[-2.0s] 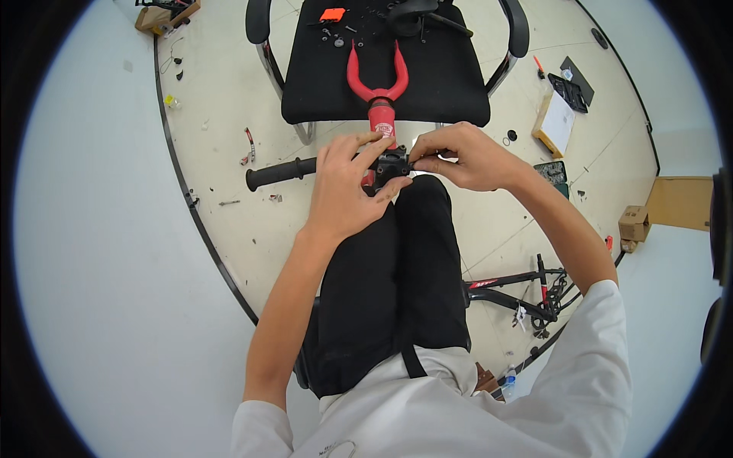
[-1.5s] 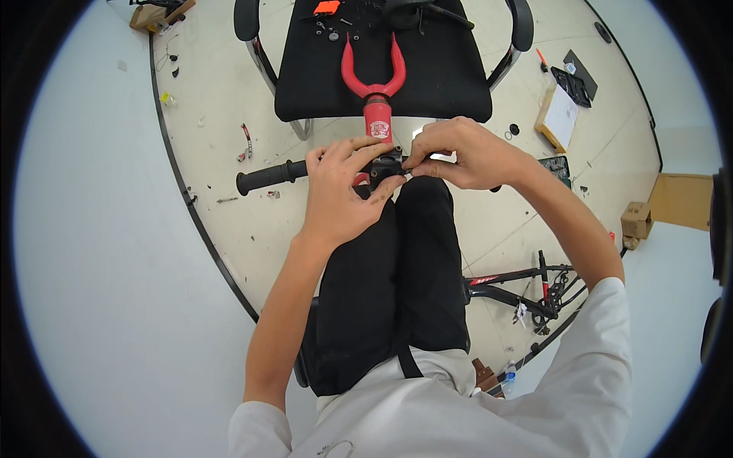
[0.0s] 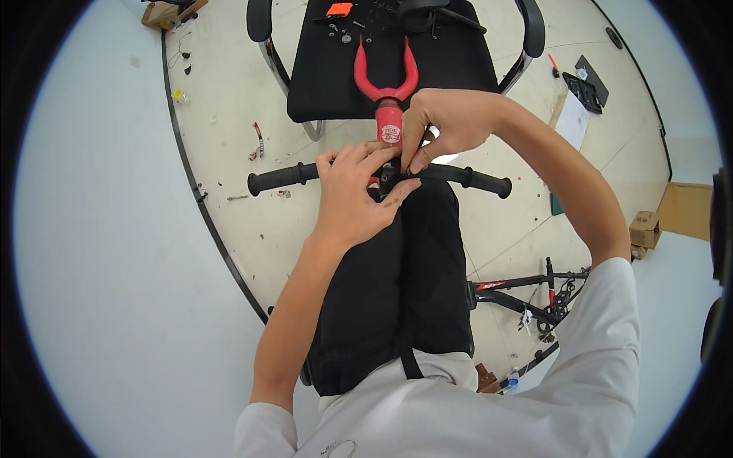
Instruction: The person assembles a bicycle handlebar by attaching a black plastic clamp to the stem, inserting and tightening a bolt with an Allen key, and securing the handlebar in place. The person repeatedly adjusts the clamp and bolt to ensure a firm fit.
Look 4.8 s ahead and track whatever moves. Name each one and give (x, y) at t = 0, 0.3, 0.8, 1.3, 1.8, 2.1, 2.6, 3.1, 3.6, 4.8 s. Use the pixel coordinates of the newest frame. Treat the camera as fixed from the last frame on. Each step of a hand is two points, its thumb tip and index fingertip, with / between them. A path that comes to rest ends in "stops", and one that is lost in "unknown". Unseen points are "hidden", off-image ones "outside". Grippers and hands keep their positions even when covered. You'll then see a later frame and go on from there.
black handlebar on red bike fork and frame: (389, 173) (390, 171) (394, 170) (394, 165) (395, 161) (395, 163) (396, 159) (395, 162) (392, 162) (386, 165)
metal Allen key: (427, 137) (429, 138) (432, 139) (433, 161) (423, 204) (423, 210) (384, 185) (374, 196) (381, 192) (358, 194)
left hand: (417, 186)/(399, 152) (415, 183)/(400, 152) (414, 188)/(398, 153) (414, 182)/(397, 149) (410, 180)/(396, 142) (409, 182)/(396, 147) (384, 174)/(397, 131) (340, 196)/(339, 179) (357, 225)/(350, 226) (335, 226)/(330, 228)
right hand: (419, 169)/(406, 167) (423, 172)/(408, 168) (422, 171)/(417, 158) (432, 172)/(451, 163) (438, 245)/(429, 209) (436, 253)/(423, 229) (351, 225)/(347, 215) (432, 179)/(431, 167) (416, 170)/(411, 161) (394, 165)/(390, 157)

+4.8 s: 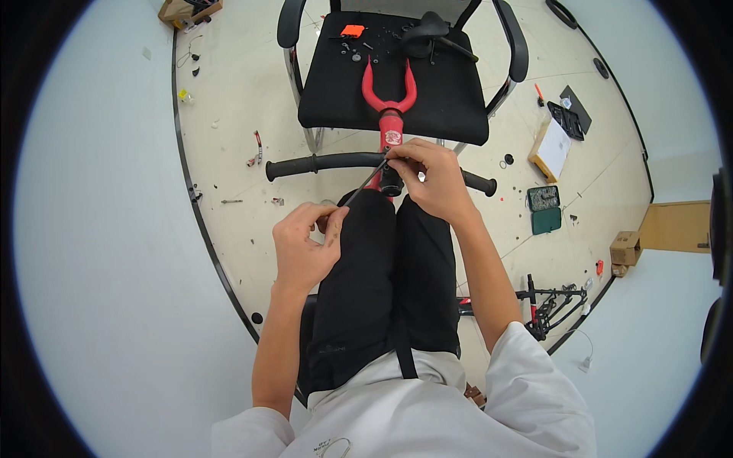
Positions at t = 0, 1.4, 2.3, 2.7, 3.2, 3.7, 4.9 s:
black handlebar on red bike fork and frame: (389, 163) (389, 163) (388, 161) (388, 160) (390, 161) (389, 161) (373, 158)
metal Allen key: (364, 184) (359, 180) (356, 178) (377, 191) (356, 146) (384, 139) (379, 185)
left hand: (342, 211)/(337, 212) (332, 190)/(326, 191) (331, 197)/(329, 195) (369, 216)/(364, 221) (330, 139)/(327, 135) (391, 121)/(380, 118) (394, 211)/(381, 207)
right hand: (396, 163)/(393, 156) (396, 171)/(390, 160) (393, 161)/(387, 154) (396, 162)/(388, 155) (392, 168)/(393, 160) (389, 168)/(394, 161) (409, 175)/(421, 173)

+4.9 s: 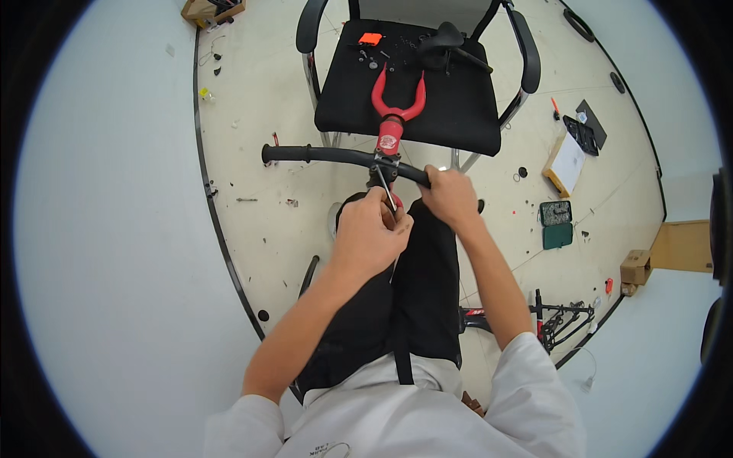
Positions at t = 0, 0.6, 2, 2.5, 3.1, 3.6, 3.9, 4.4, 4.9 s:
black handlebar on red bike fork and frame: (385, 164) (403, 164) (400, 165) (400, 170) (399, 167) (396, 165) (406, 169) (403, 166) (408, 170)
metal Allen key: (387, 190) (369, 160) (370, 146) (381, 176) (371, 169) (363, 154) (374, 164) (379, 154) (410, 143)
left hand: (401, 215)/(388, 211) (325, 162)/(347, 159) (349, 153)/(351, 151) (368, 190)/(364, 192) (359, 190)/(357, 188) (341, 170)/(334, 167) (356, 177)/(357, 171) (354, 171)/(360, 174) (393, 147)/(394, 146)
right hand: (420, 183)/(432, 181) (441, 182)/(450, 177) (400, 143)/(399, 139) (404, 157)/(399, 150) (395, 157)/(393, 149) (391, 152)/(396, 148) (401, 155)/(397, 146) (401, 153)/(402, 149) (427, 151)/(425, 147)

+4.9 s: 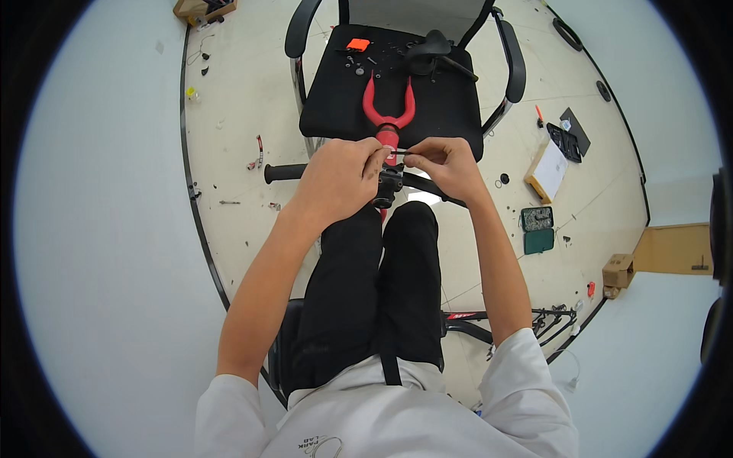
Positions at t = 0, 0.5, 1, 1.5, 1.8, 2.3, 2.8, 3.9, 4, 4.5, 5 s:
metal Allen key: (393, 151) (395, 188) (417, 181) (379, 172) (372, 137) (385, 158) (399, 181) (404, 183) (399, 185) (400, 198) (383, 186)
left hand: (376, 155)/(377, 154) (396, 210)/(383, 220) (442, 208)/(423, 215) (353, 191)/(352, 189) (347, 122)/(353, 117) (445, 156)/(455, 147) (385, 221)/(400, 210) (404, 232)/(412, 232) (387, 234)/(397, 235) (404, 225)/(389, 221) (368, 211)/(347, 208)
right hand: (409, 159)/(408, 154) (406, 163)/(403, 157) (412, 163)/(404, 159) (403, 164)/(406, 161) (400, 163)/(406, 162) (417, 182)/(418, 177) (440, 200)/(442, 183) (468, 199)/(472, 190) (468, 201)/(471, 192) (433, 202)/(447, 193) (442, 193)/(447, 194)

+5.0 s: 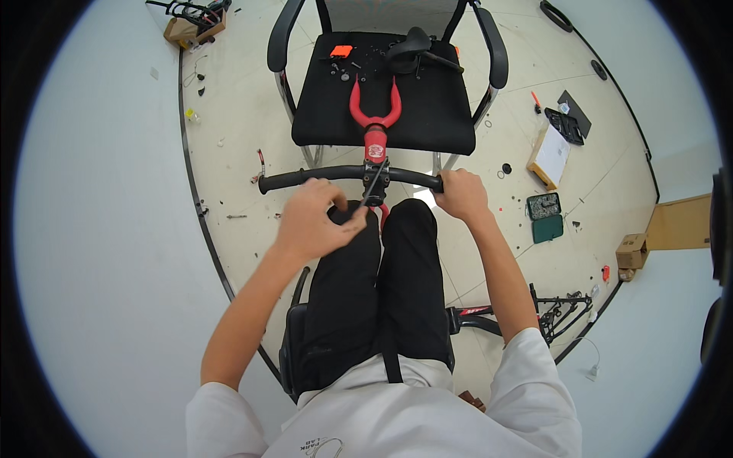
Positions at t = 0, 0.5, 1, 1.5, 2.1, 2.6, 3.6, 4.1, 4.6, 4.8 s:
black handlebar on red bike fork and frame: (376, 173) (379, 173) (371, 177) (366, 174) (351, 171) (348, 170) (376, 172) stops
metal Allen key: (372, 185) (357, 146) (371, 133) (368, 130) (364, 145) (361, 158) (389, 168) (399, 190) (391, 166) (392, 165)
left hand: (360, 211)/(339, 210) (332, 144)/(305, 140) (359, 107)/(355, 104) (387, 128)/(364, 137) (387, 132)/(375, 124) (438, 168)/(412, 167) (409, 224)/(397, 220) (345, 179)/(334, 158) (358, 153)/(338, 177) (357, 155)/(338, 178)
right hand: (438, 187)/(444, 188) (435, 188)/(444, 188) (432, 194)/(441, 191) (435, 195)/(440, 193) (419, 194)/(424, 190) (412, 191)/(417, 188) (440, 191)/(446, 189) (427, 202)/(435, 196) (376, 170)/(391, 186) (383, 168)/(396, 186)

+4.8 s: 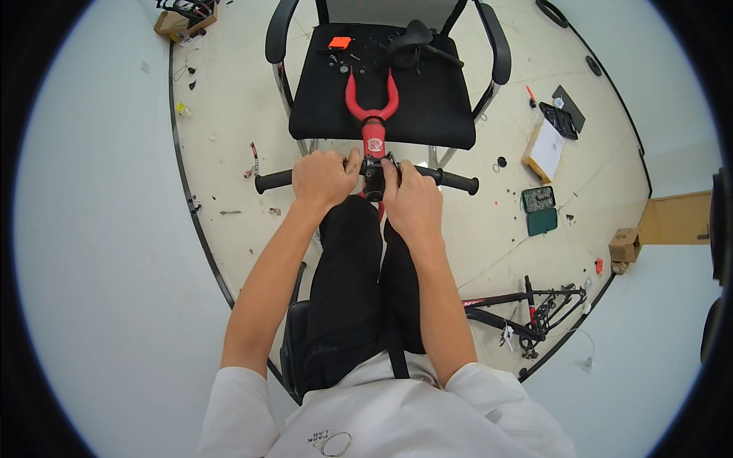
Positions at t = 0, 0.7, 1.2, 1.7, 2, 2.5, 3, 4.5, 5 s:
black handlebar on red bike fork and frame: (374, 169) (382, 166) (390, 167) (391, 169) (393, 174) (383, 169) (377, 170) stops
metal Allen key: (394, 160) (411, 157) (414, 140) (399, 150) (402, 157) (416, 150) (407, 131) (377, 135) (371, 123)
left hand: (358, 150)/(337, 173) (362, 150)/(345, 167) (369, 152)/(352, 173) (372, 168)/(360, 148) (354, 175)/(348, 167) (339, 184)/(307, 178) (388, 154)/(379, 146) (366, 148)/(366, 144) (356, 155)/(360, 148)
right hand: (386, 164)/(398, 182) (416, 141)/(425, 156) (413, 74)/(412, 87) (314, 153)/(330, 154) (326, 173)/(333, 164) (440, 164)/(446, 171) (406, 136)/(403, 148) (379, 128)/(377, 137) (365, 128)/(369, 138)

